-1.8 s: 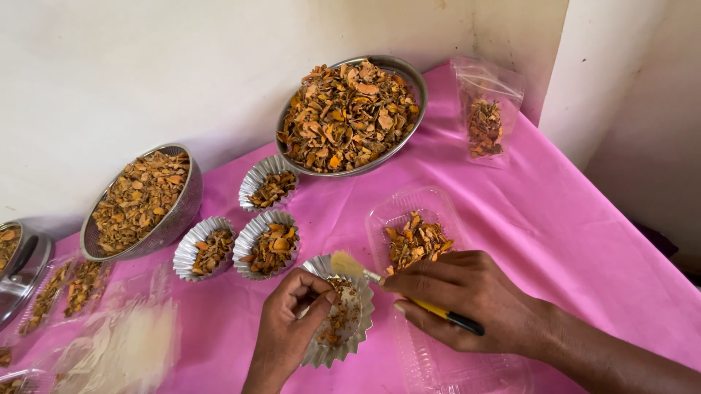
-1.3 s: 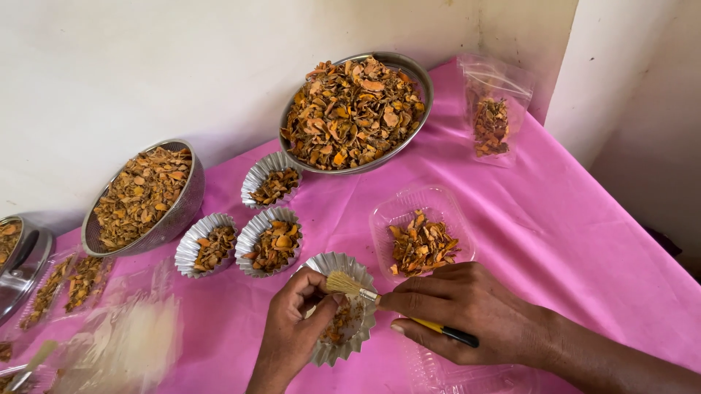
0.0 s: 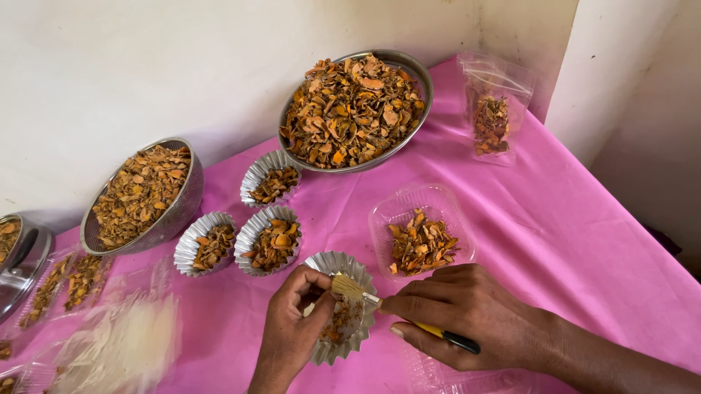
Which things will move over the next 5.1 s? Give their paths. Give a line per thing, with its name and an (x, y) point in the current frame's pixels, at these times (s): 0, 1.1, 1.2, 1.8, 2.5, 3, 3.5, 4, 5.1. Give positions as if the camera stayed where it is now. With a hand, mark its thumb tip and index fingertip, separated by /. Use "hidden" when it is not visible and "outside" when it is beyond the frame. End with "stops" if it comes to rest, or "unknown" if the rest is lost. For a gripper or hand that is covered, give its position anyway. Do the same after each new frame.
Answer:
left hand: (336, 295)/(336, 291) (346, 298)/(348, 298) (348, 298)/(349, 301) (349, 297)/(349, 291) (341, 289)/(343, 281) stops

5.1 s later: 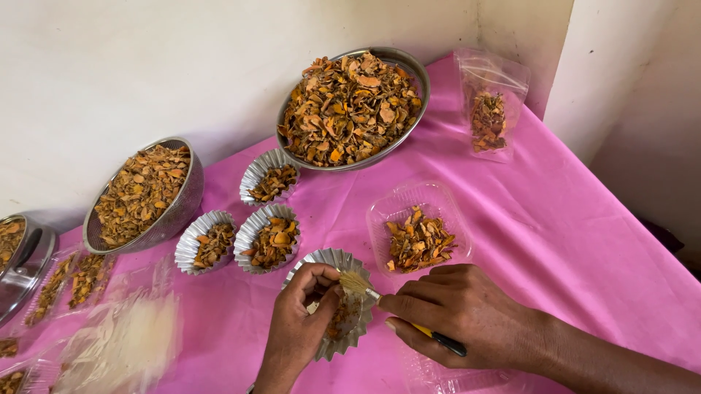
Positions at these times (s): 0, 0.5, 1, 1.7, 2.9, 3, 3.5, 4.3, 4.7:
yellow-handled paintbrush: (400, 313) (400, 310) (400, 314) (399, 312) (401, 318) (399, 316) (395, 311) (431, 237) (460, 203)
small dried turmeric piece: (338, 283) hidden hidden hidden hidden hidden (334, 285) (324, 257) hidden
left hand: (341, 295)/(341, 282) (342, 294)/(346, 286) (340, 294)/(343, 279) (340, 292)/(339, 274) (335, 295)/(338, 279) (335, 297)/(337, 277) (335, 293)/(328, 280) (325, 272)/(324, 248) (402, 244)/(413, 231)
right hand: (393, 323)/(378, 305) (394, 321)/(378, 302) (395, 327)/(378, 308) (394, 327)/(377, 307) (392, 330)/(377, 313) (392, 330)/(375, 313) (390, 324)/(376, 306) (427, 243)/(414, 231) (453, 208)/(446, 196)

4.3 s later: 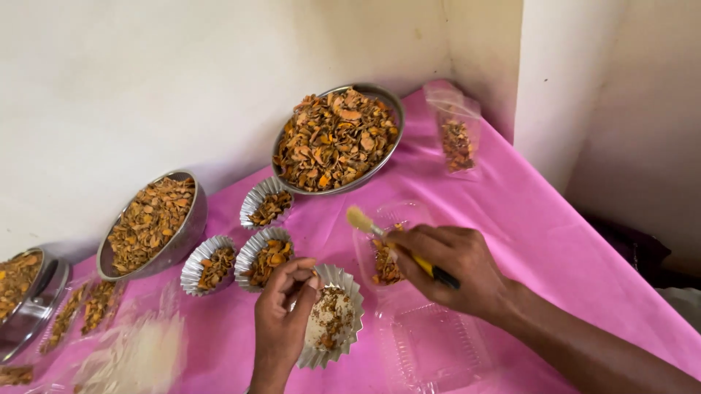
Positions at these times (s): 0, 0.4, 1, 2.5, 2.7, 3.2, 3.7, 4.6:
yellow-handled paintbrush: (402, 248) (425, 218) (425, 223) (382, 311) (385, 298) (369, 322) (373, 319) (423, 234)
left hand: (316, 285)/(314, 264) (386, 258)/(394, 245) (352, 259)/(360, 248) (336, 306)/(334, 292) (324, 304)/(318, 297) (324, 311)/(320, 304) (322, 304)/(322, 295) (384, 254)/(385, 248)
right hand: (398, 254)/(388, 244) (420, 222)/(412, 212) (416, 227)/(414, 217) (373, 320)/(362, 310) (379, 306)/(368, 295) (365, 333)/(353, 323) (368, 332)/(358, 317) (415, 236)/(407, 227)

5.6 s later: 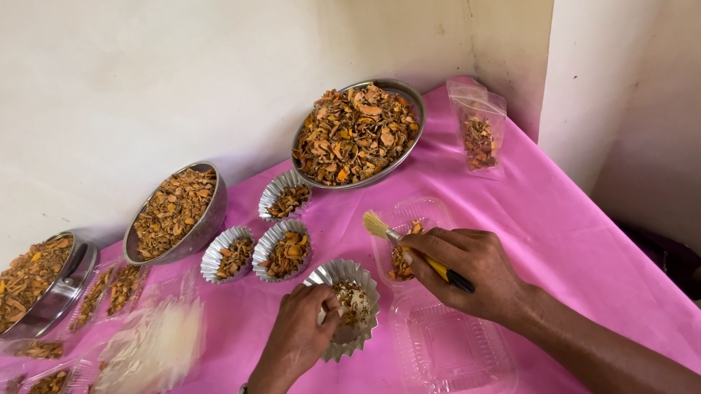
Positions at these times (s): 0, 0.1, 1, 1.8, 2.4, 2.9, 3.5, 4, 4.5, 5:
yellow-handled paintbrush: (417, 253) (417, 253) (389, 302) (423, 241) (432, 235) (421, 244) (417, 251) (411, 263) (389, 309) (423, 238)
left hand: (335, 315)/(335, 320) (335, 312)/(332, 318) (337, 287)/(340, 278) (388, 255)/(393, 255) (347, 256)/(349, 249) (344, 321)/(341, 308) (337, 307)/(335, 316) (328, 303)/(338, 306) (332, 297)/(342, 289) (386, 251)/(395, 249)
right hand: (408, 258)/(401, 242) (409, 259)/(399, 242) (383, 312)/(371, 299) (413, 246)/(405, 228) (423, 238)/(418, 224) (412, 250)/(404, 234) (409, 257)/(399, 239) (402, 268)/(395, 256) (382, 319)/(368, 307) (413, 244)/(408, 228)

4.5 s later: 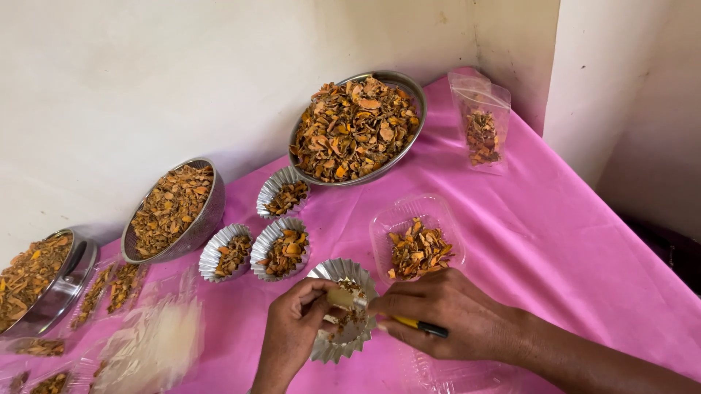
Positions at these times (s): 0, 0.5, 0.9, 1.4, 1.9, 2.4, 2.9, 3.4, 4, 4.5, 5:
yellow-handled paintbrush: (388, 314) (423, 241) (424, 245) (420, 251) (393, 294) (388, 306) (388, 307) (397, 302) (388, 307) (390, 302) (410, 266)
small dried turmeric piece: hidden hidden hidden hidden hidden hidden (331, 281) (339, 280) (337, 280) (341, 277) (346, 273)
left hand: (330, 298)/(340, 289) (385, 252)/(395, 249) (350, 277)/(356, 272) (347, 286)/(348, 288) (343, 279)/(344, 288) (340, 281)/(344, 275) (338, 283)/(341, 281) (334, 284)/(338, 278) (338, 286)/(343, 277) (337, 292)/(334, 275) (345, 282)/(340, 273)
right hand: (380, 325)/(366, 312) (412, 247)/(407, 230) (417, 250)/(406, 231) (409, 257)/(403, 240) (389, 306)/(375, 290) (386, 318)/(373, 305) (384, 317)/(369, 301) (389, 310)/(380, 299) (383, 316)/(372, 306) (384, 313)/(372, 301) (402, 274)/(394, 263)

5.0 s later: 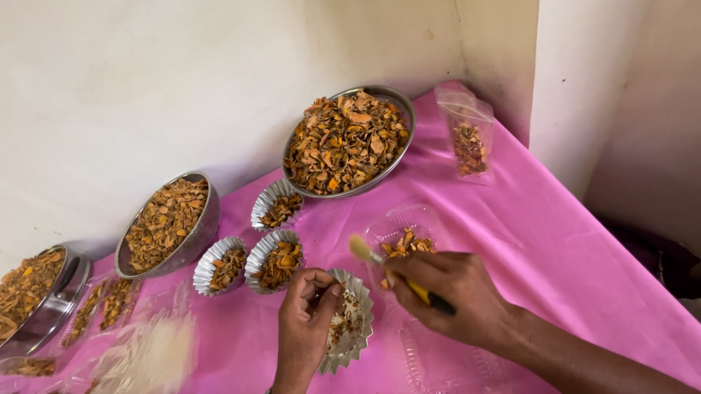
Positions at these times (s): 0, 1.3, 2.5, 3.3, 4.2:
yellow-handled paintbrush: (401, 275) (412, 249) (403, 272) (407, 257) (386, 282)
fluted metal tin: (333, 320) (333, 320) (333, 320) (317, 334) (314, 338)
left hand: (339, 292)/(334, 283) (331, 344)/(332, 348) (307, 310)/(300, 294) (283, 329)/(280, 318) (283, 323)/(276, 320)
right hand: (394, 283)/(385, 272) (405, 255)/(397, 235) (396, 278)/(386, 261) (400, 264)/(393, 244) (384, 298)/(366, 279)

